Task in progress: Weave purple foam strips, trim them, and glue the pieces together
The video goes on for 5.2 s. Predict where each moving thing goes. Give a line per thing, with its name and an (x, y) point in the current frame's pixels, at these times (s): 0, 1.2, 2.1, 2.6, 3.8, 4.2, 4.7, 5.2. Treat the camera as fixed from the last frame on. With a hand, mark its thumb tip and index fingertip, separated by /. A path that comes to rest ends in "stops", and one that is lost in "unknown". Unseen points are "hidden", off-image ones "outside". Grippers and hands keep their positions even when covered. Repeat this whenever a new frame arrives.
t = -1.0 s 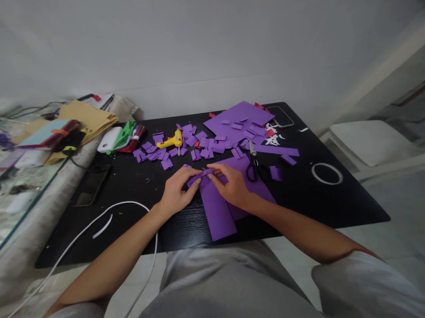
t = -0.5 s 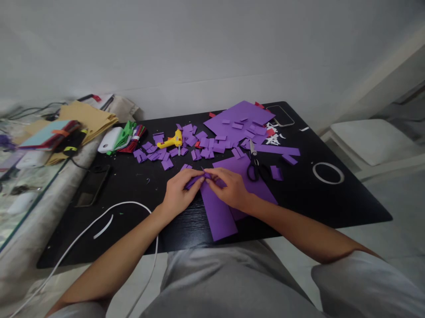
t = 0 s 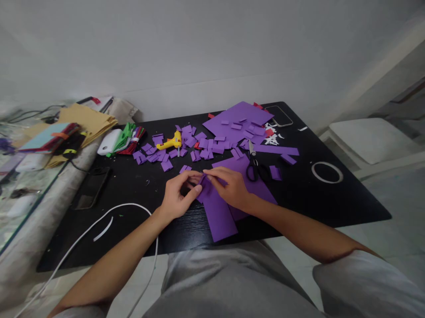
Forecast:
woven purple foam strip piece: (203, 184) (202, 187) (205, 191) (204, 201) (206, 196) stops
left hand: (201, 185)/(202, 176) (199, 189)/(199, 184) (198, 185)/(202, 183) (201, 195)/(199, 196) (199, 194)/(203, 191) (205, 194)/(206, 189) (204, 192)/(207, 189) (201, 192)/(204, 192)
right hand: (210, 176)/(202, 172) (205, 184)/(201, 182) (207, 184)/(205, 183) (206, 193)/(204, 188) (218, 197)/(210, 200) (213, 196)/(211, 197) stops

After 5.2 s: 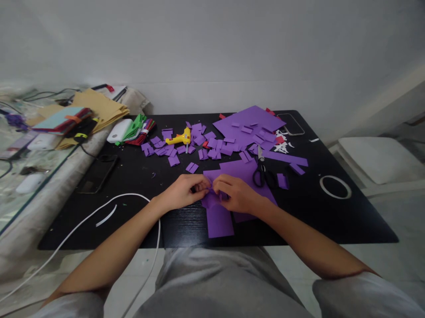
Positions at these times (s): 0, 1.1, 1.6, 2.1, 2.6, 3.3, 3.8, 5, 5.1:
woven purple foam strip piece: (211, 193) (210, 189) (210, 189) (211, 189) (212, 182) stops
left hand: (207, 191)/(209, 191) (207, 186)/(209, 186) (206, 186)/(212, 186) (205, 184)/(206, 184) (207, 182)/(207, 182) stops
right hand: (219, 195)/(217, 197) (217, 193)/(214, 193) (216, 194)/(214, 194) (214, 203)/(212, 191) (214, 184)/(212, 182) (216, 182)/(211, 183) (215, 181)/(214, 182) (215, 179)/(218, 177) (213, 181)/(217, 177)

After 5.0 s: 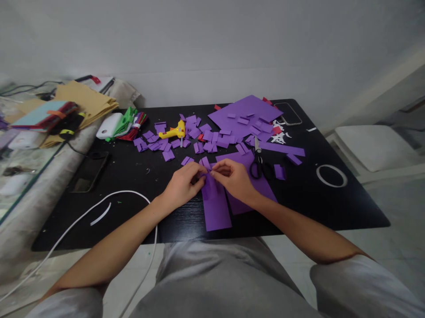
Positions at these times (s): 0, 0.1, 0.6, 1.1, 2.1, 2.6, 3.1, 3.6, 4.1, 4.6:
woven purple foam strip piece: (209, 178) (208, 176) (207, 174) (208, 177) (210, 182) (211, 183) (209, 185) (208, 184) (208, 183) (205, 186)
right hand: (211, 172)/(214, 170) (209, 175)/(213, 171) (215, 177)/(211, 173) (214, 176)/(212, 175) (211, 174)/(211, 179) (211, 176)/(209, 178) (212, 178)/(211, 180) (209, 178)/(210, 180) (212, 176)/(213, 176) (214, 179)/(209, 179)

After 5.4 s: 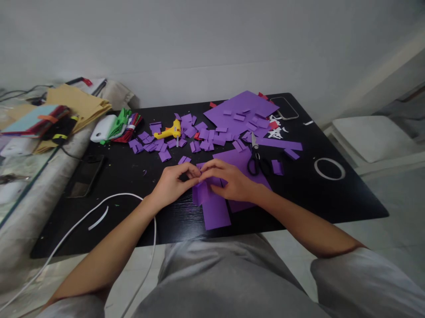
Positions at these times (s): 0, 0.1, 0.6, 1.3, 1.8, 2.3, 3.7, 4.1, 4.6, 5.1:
woven purple foam strip piece: (201, 187) (201, 188) (204, 186) (205, 190) (205, 190) (205, 184) (200, 192) (199, 193) (203, 183) (202, 169)
left hand: (202, 179)/(199, 177) (202, 180)/(199, 178) (202, 179)/(199, 177) (202, 184)/(201, 181) (203, 183)/(200, 180) (188, 190)/(205, 179) (200, 185)/(198, 186) (200, 189)/(197, 192) (196, 186)/(198, 181) (201, 179)/(197, 168)
right hand: (211, 184)/(200, 182) (212, 184)/(200, 184) (211, 181)/(204, 182) (214, 188)/(207, 192) (212, 187)/(207, 189) (211, 184)/(208, 184) (209, 189)/(204, 191) (208, 192)/(205, 194) (208, 182)/(206, 183) (205, 180)/(209, 166)

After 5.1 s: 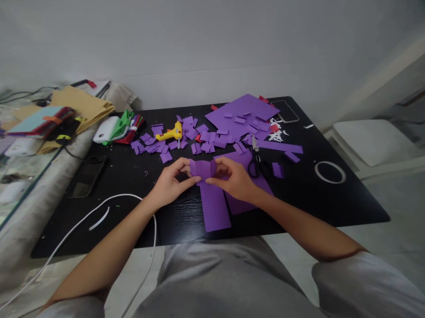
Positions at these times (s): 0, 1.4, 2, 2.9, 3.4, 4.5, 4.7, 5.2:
left hand: (202, 180)/(198, 169) (205, 175)/(199, 180) (205, 175)/(200, 178) (204, 173)/(199, 175) (203, 173)/(198, 173) (193, 169)/(190, 165) (200, 172)/(191, 166) (200, 171)/(193, 169)
right hand: (206, 182)/(210, 168) (205, 176)/(213, 180) (206, 173)/(211, 179) (206, 173)/(209, 176) (206, 174)/(210, 172) (209, 171)/(217, 157) (209, 171)/(220, 161) (208, 171)/(216, 169)

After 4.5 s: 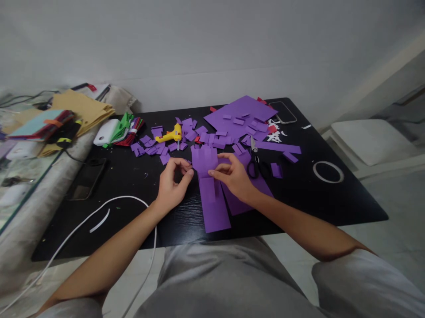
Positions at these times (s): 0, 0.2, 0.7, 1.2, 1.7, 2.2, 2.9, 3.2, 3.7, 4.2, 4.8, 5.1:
woven purple foam strip piece: (205, 170) (206, 170) (205, 171) (200, 169) (205, 168) (206, 172) (202, 180) (201, 178) (204, 177) stops
left hand: (193, 170)/(189, 167) (200, 173)/(190, 167) (200, 173)/(193, 171) (195, 170)/(196, 169) (199, 175)/(199, 169) (192, 168)/(193, 157) (205, 185)/(204, 164) (205, 184)/(203, 166) (205, 187)/(208, 168) (200, 180)/(205, 174) (200, 186)/(203, 168) (201, 181)/(203, 169)
right hand: (208, 173)/(217, 159) (208, 172)/(219, 162) (208, 172)/(216, 171) (205, 185)/(201, 176) (206, 175)/(211, 171) (209, 177)/(208, 175) (213, 181)/(210, 180) (211, 177)/(210, 167) (214, 170)/(213, 166) (209, 173)/(214, 164) (208, 175)/(213, 163) (208, 173)/(208, 162)

